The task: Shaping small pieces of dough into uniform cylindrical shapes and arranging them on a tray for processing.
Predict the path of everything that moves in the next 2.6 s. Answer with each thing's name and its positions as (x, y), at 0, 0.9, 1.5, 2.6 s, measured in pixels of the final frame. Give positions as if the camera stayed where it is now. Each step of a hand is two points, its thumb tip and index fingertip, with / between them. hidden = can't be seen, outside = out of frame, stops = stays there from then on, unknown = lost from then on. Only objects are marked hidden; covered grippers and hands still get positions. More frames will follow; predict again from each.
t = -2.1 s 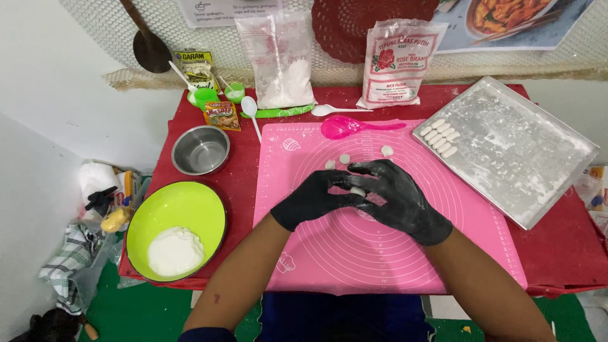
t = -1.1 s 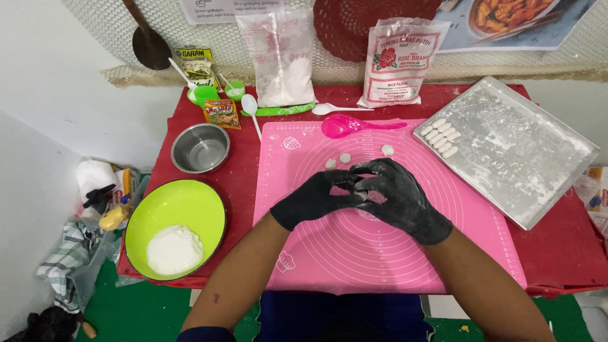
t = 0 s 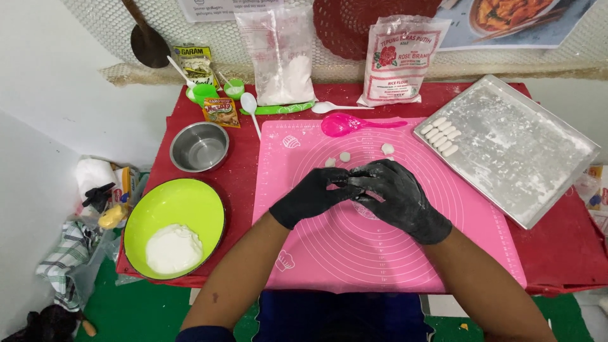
left hand: (359, 191)/(358, 186) (361, 190)/(359, 186) (354, 186)/(354, 172) (353, 183)/(355, 172)
right hand: (350, 195)/(348, 179) (354, 189)/(352, 175) (357, 186)/(351, 178) (359, 186)/(359, 175)

